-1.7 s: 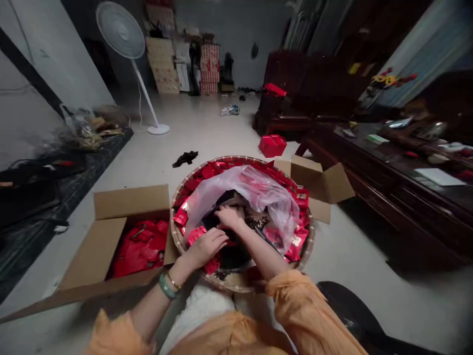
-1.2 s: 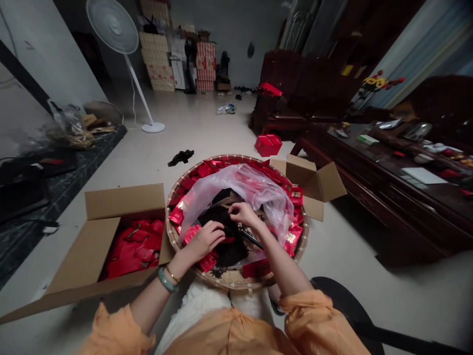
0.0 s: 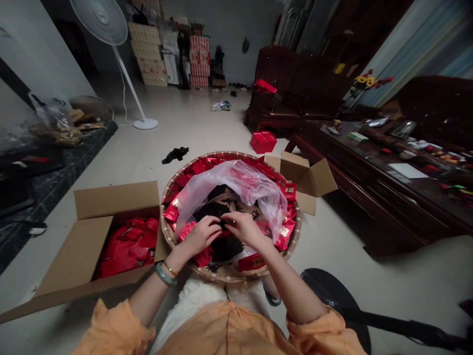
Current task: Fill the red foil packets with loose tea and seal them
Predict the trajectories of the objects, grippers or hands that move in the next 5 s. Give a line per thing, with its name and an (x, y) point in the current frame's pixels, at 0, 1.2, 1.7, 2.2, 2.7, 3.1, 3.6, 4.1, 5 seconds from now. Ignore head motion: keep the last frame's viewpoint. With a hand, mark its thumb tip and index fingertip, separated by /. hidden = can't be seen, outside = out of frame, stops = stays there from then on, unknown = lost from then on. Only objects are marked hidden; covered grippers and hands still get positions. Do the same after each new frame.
red foil packet: (223, 234) (221, 237) (223, 235) (220, 234) (224, 241) (221, 246) (221, 249) (212, 248) (219, 253)
left hand: (219, 232)/(223, 232) (222, 243)/(217, 229) (222, 237)/(222, 227) (219, 235)/(217, 224) (228, 250)/(226, 236) (227, 254)/(224, 241) (226, 254)/(224, 235) (224, 252)/(221, 234) (224, 229)/(228, 237)
right hand: (227, 225)/(219, 220) (224, 233)/(225, 236) (228, 223)/(226, 230) (226, 230)/(223, 228) (228, 231)/(224, 240) (230, 244)/(224, 242) (227, 248)/(226, 247) (238, 230)/(236, 230) (224, 231)/(227, 235)

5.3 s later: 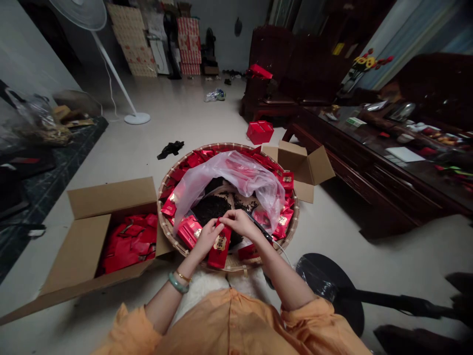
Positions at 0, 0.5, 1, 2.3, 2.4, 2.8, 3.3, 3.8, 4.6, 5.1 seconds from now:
black handheld heat sealer: (264, 233) (264, 233) (264, 233) (232, 224) (232, 223) (233, 223) (234, 222) (234, 221) (234, 224) (248, 222)
left hand: (225, 225)/(224, 224) (222, 228)/(220, 228) (233, 247)/(227, 236) (233, 243)/(231, 237) (232, 242)/(230, 236) (232, 240)/(229, 235) (232, 239)/(229, 235) (219, 225)/(231, 235) (227, 226)/(229, 234) (224, 225)/(223, 222)
right hand: (221, 219)/(222, 222) (221, 218)/(226, 224) (217, 218)/(227, 224) (227, 229)/(223, 221) (227, 228)/(222, 221) (229, 226)/(224, 220) (230, 225)/(226, 219) (229, 224)/(225, 221) (229, 228)/(224, 223) (243, 227)/(247, 215)

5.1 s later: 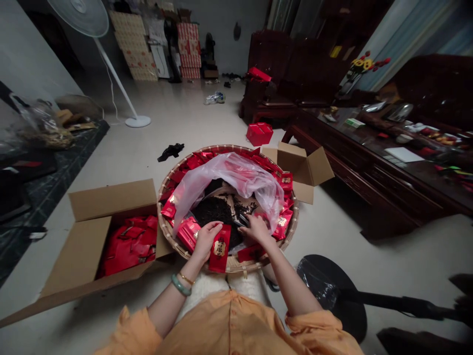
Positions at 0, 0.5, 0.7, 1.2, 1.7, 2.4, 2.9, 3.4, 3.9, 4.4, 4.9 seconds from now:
red foil packet: (220, 248) (219, 250) (220, 246) (257, 149) hidden hidden hidden hidden hidden hidden hidden
red foil packet: (189, 234) (189, 234) (189, 234) (189, 234) (197, 240) (212, 230) (216, 238) (215, 240) (215, 241) (214, 243) (216, 238)
black handheld heat sealer: (247, 223) (255, 233) stops
left hand: (223, 226)/(222, 223) (222, 225)/(222, 226) (215, 221)/(220, 219) (204, 221)/(206, 215) (194, 237)/(191, 224) (212, 229)/(213, 224) (216, 230)/(216, 224) (216, 227)/(212, 221) (214, 227)/(217, 219) (213, 226)/(218, 222) (213, 226)/(218, 224)
right hand: (242, 228)/(246, 216) (225, 227)/(227, 231) (228, 223)/(230, 226) (259, 176)/(260, 168) (214, 235)/(210, 233) (220, 224)/(220, 210) (224, 224)/(216, 212) (226, 224)/(219, 213) (226, 225)/(223, 213) (227, 224)/(223, 215) (225, 222)/(223, 209)

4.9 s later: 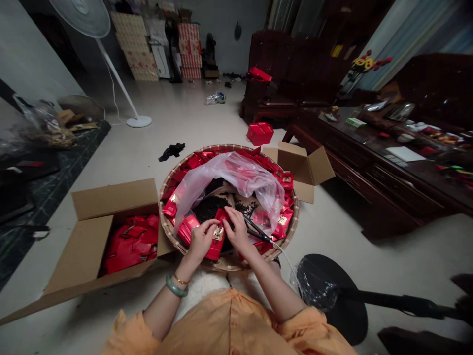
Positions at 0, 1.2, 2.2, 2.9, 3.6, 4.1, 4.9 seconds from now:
red foil packet: (217, 236) (215, 239) (218, 230) (218, 232) (219, 233) (207, 225) (205, 225)
left hand: (215, 225)/(219, 223) (217, 228)/(221, 218) (204, 219)/(203, 229) (203, 218)/(208, 223) (216, 239)/(221, 223) (213, 228)/(206, 218) (209, 227)/(203, 217)
right hand: (226, 221)/(224, 208) (227, 223)/(225, 224) (222, 234)/(214, 228) (228, 233)/(218, 230) (221, 223)/(210, 234) (222, 224)/(225, 198) (217, 228)/(214, 213)

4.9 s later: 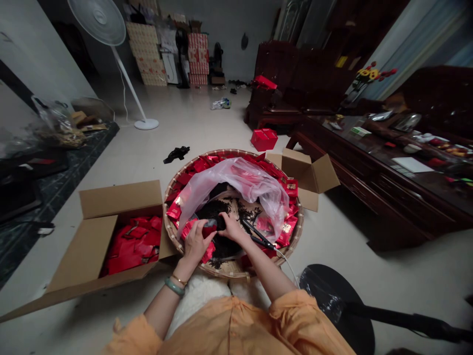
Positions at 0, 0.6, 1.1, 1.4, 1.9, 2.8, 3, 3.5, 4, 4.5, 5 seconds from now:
red foil packet: (209, 229) (213, 227) (224, 225) (224, 225) (221, 225) (214, 228) (213, 229) (216, 228) (216, 228) (214, 231) (219, 226)
left hand: (213, 231)/(208, 220) (217, 230)/(212, 220) (226, 230)/(224, 216) (225, 230)/(223, 216) (223, 230)/(217, 216) (218, 230)/(210, 218) (218, 231)/(210, 219) (219, 231)/(213, 219) (218, 231)/(213, 219) (219, 232)/(213, 221) (222, 233)/(211, 214)
right hand: (220, 232)/(218, 217) (234, 211)/(234, 209) (251, 198)/(241, 201) (246, 202)/(235, 204) (238, 209)/(225, 210) (221, 234)/(220, 213) (221, 229)/(218, 218) (230, 217)/(225, 211) (226, 217)/(219, 210) (230, 209)/(227, 204) (228, 219)/(223, 217)

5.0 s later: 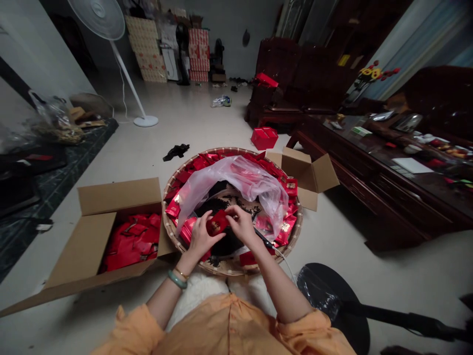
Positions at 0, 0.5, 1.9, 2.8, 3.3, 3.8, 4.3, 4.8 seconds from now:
red foil packet: (217, 224) (222, 238) (215, 229) (221, 238) (221, 239) (221, 240) (219, 242) (218, 244)
black handheld heat sealer: (264, 240) (264, 240) (248, 225) (234, 215) (235, 216) (235, 218) (235, 220) (234, 222)
left hand: (220, 231)/(209, 212) (229, 245)/(224, 233) (218, 221)/(220, 223) (222, 223)/(228, 230) (220, 222)/(229, 232) (220, 223)/(229, 234) (226, 218)/(228, 215) (226, 219)/(228, 218)
right hand: (226, 218)/(222, 215) (220, 214)/(228, 220) (240, 231)/(245, 218) (230, 219)/(226, 215) (229, 219)/(226, 219) unknown

